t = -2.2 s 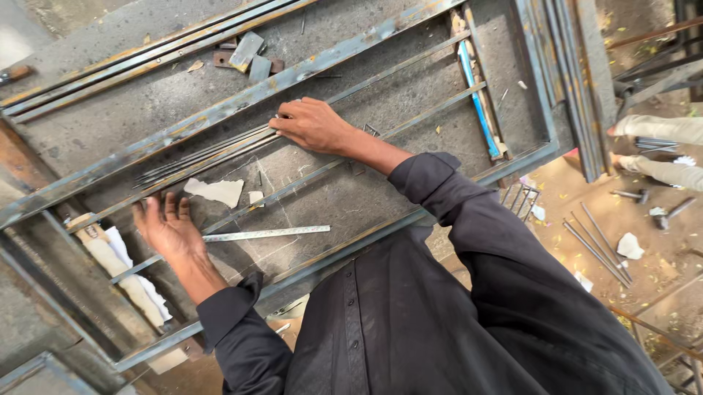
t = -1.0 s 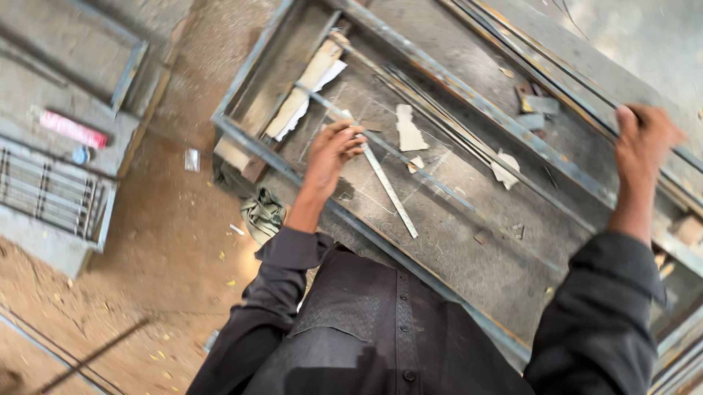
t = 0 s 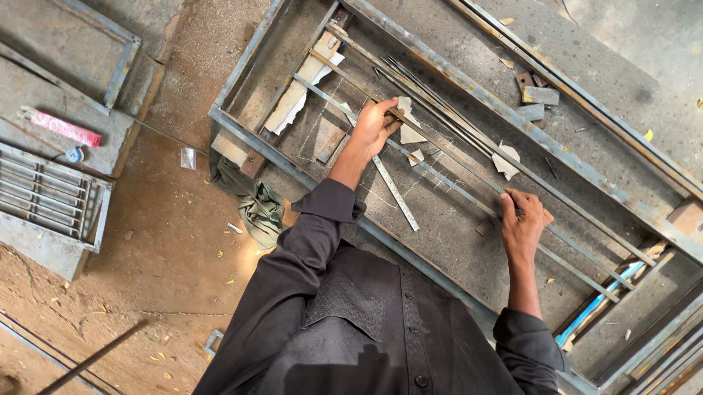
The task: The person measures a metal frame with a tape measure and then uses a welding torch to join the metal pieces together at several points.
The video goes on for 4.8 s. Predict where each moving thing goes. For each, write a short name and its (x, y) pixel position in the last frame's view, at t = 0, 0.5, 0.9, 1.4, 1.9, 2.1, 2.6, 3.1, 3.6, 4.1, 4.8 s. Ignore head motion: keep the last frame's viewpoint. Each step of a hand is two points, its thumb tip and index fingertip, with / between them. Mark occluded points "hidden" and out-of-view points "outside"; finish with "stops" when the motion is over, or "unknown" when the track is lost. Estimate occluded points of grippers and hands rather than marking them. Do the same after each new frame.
blue-grey square metal bar: (593, 99) (593, 99) (593, 99) (593, 99) (566, 81) (573, 82) (558, 70) (474, 180) (443, 213) stops
left hand: (393, 100)/(390, 102) (377, 92)/(382, 96) (382, 93)/(383, 94) (371, 92)/(372, 94) (312, 136)/(321, 127) (292, 154)/(296, 147) (330, 141)/(334, 132) (349, 144)/(347, 132) (355, 145)/(343, 129) (350, 144)/(338, 132) (354, 130)/(355, 110)
right hand: (503, 195)/(507, 190) (504, 195)/(508, 190) (501, 196)/(506, 191) (508, 192)/(515, 187) (586, 102)/(591, 102) (593, 98)/(594, 106) (606, 113)/(608, 109) (559, 211)/(561, 210) (472, 237)/(478, 233) (467, 229)/(473, 224) (465, 233)/(474, 228)

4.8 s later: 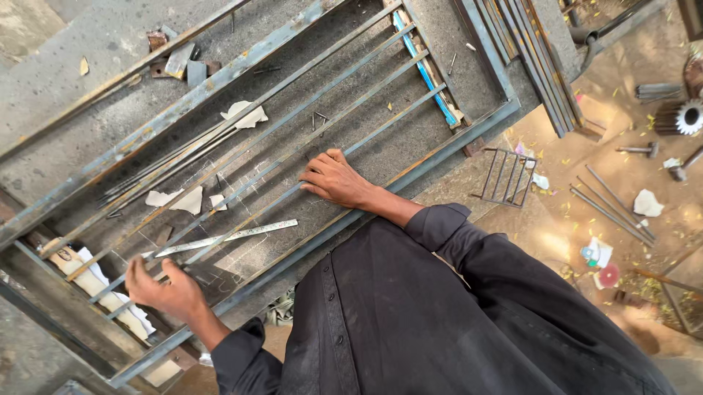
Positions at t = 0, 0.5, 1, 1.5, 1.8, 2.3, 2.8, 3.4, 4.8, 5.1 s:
blue-grey square metal bar: (280, 197) (278, 193) (278, 186) (278, 186) (278, 186) (278, 186) (278, 186) (278, 186) (279, 187) (292, 175)
rusty brown square metal bar: (132, 72) (132, 72) (132, 72) (181, 38) (185, 147) (229, 282) (250, 256) (292, 211) (280, 221) (294, 210)
left hand: (163, 265)/(137, 263) (168, 258)/(146, 250) (152, 299)/(133, 300) (165, 344)/(153, 344) (170, 308)/(161, 298) (172, 294)/(165, 284) (179, 282)/(180, 278) (175, 284)/(158, 292) (145, 256)/(136, 252) (148, 268)/(130, 261)
right hand: (303, 189)/(302, 177) (300, 187)/(298, 176) (243, 100)/(237, 86) (236, 9)/(230, 1) (283, 53)/(288, 50) (313, 203)/(306, 196) (313, 203)/(307, 196) (315, 203)/(307, 194) stops

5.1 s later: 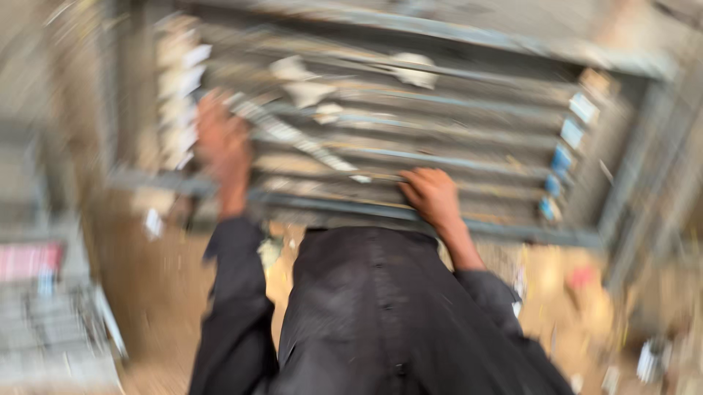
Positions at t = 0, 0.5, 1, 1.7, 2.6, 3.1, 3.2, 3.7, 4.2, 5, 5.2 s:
white measuring tape strip: (297, 138) (297, 138) (297, 138) (297, 138) (297, 138) (297, 138) (297, 138) (297, 138) (298, 138) (307, 156) (319, 141)
left hand: (234, 120)/(226, 101) (276, 162)/(267, 150) (302, 154)/(295, 138) (316, 145)/(318, 134) (312, 144)/(315, 130) (299, 143)/(292, 128) (289, 144)/(280, 130) (254, 167)/(245, 156) (245, 165)/(241, 157) (259, 167)/(262, 161) (275, 165)/(277, 156)
right hand: (401, 185)/(403, 174) (428, 187)/(434, 177) (454, 182)/(468, 169) (465, 167)/(473, 158) (460, 195)/(469, 188) (443, 189)/(452, 179) (415, 186)/(421, 177) (312, 181)/(325, 163) (314, 178)/(337, 170) (364, 188)/(369, 171) (378, 185)/(378, 166)

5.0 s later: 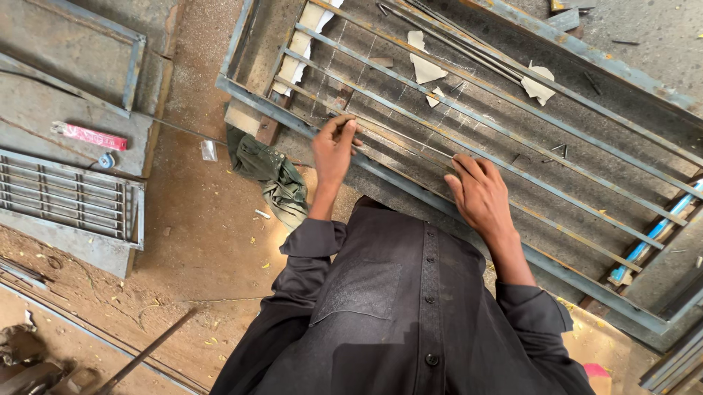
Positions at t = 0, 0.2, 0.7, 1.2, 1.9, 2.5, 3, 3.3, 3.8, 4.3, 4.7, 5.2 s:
white measuring tape strip: (392, 132) (416, 119) (451, 154) (526, 175) (610, 211) (629, 222) (634, 214) (638, 208) (630, 198) (636, 193) (629, 191) (628, 192)
grey square metal bar with yellow rust: (483, 120) (483, 120) (483, 120) (483, 120) (483, 120) (483, 120) (483, 120) (483, 120) (476, 144) stops
left hand: (352, 123)/(355, 119) (373, 124)/(376, 117) (478, 161)/(476, 166) (588, 171)/(584, 175) (702, 240)/outside (674, 238)/(661, 235) (687, 218)/(673, 215) (667, 218)/(689, 206) (650, 219)/(671, 208) (652, 219)/(673, 208) (647, 218)/(666, 207) (643, 220)/(660, 209)
right hand: (447, 177)/(456, 163) (467, 178)/(474, 159) (499, 256)/(513, 243) (674, 376)/(690, 361) outside (638, 288)/(665, 287) (639, 281)/(664, 284) (642, 271)/(661, 273) (635, 265)/(655, 264) (643, 263)/(663, 260) (635, 262)/(654, 259) (636, 261)/(653, 259)

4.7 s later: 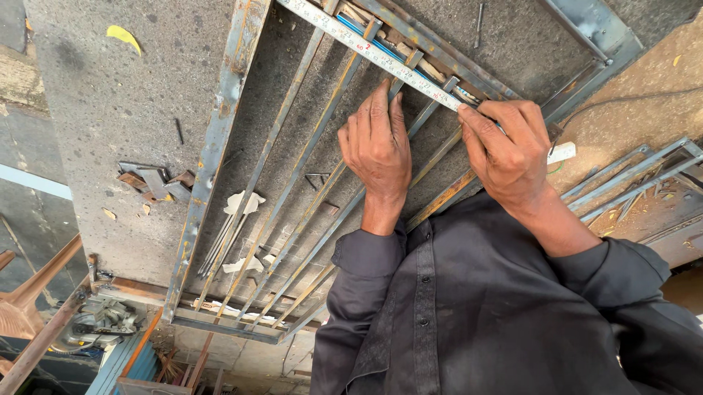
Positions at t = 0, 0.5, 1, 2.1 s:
white measuring tape strip: (368, 49) (371, 50) (374, 51) (583, 117)
right hand: (464, 120)/(462, 106) (463, 117)/(462, 106) (462, 117)/(464, 109) (544, 68)/(529, 48)

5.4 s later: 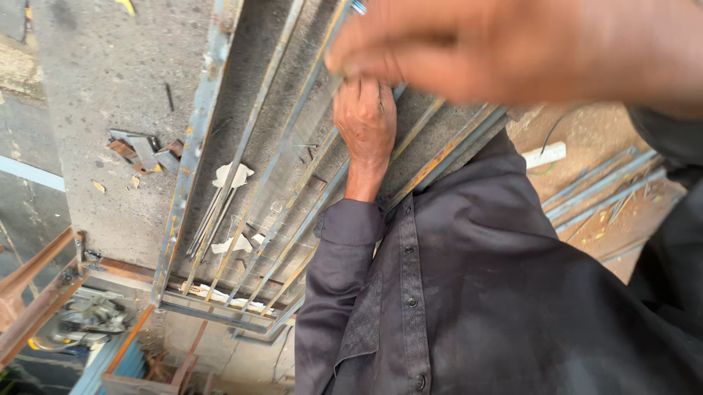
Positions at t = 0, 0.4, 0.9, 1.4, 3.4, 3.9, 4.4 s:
white measuring tape strip: (294, 148) (337, 30) (364, 27) (356, 22) hidden (411, 43) (421, 33)
grey square metal bar with yellow rust: (298, 187) (297, 186) (293, 186) (300, 176) (311, 175) stops
left hand: (383, 80)/(376, 68) (387, 69)/(374, 50) (387, 69)/(374, 48) (387, 69)/(374, 48) (385, 67)/(376, 47) (387, 68)/(377, 48) (391, 66)/(380, 46)
right hand: (379, 67)/(358, 44) (437, 109)/(411, 80) (439, 89)/(431, 72) (432, 85)/(426, 65) unknown

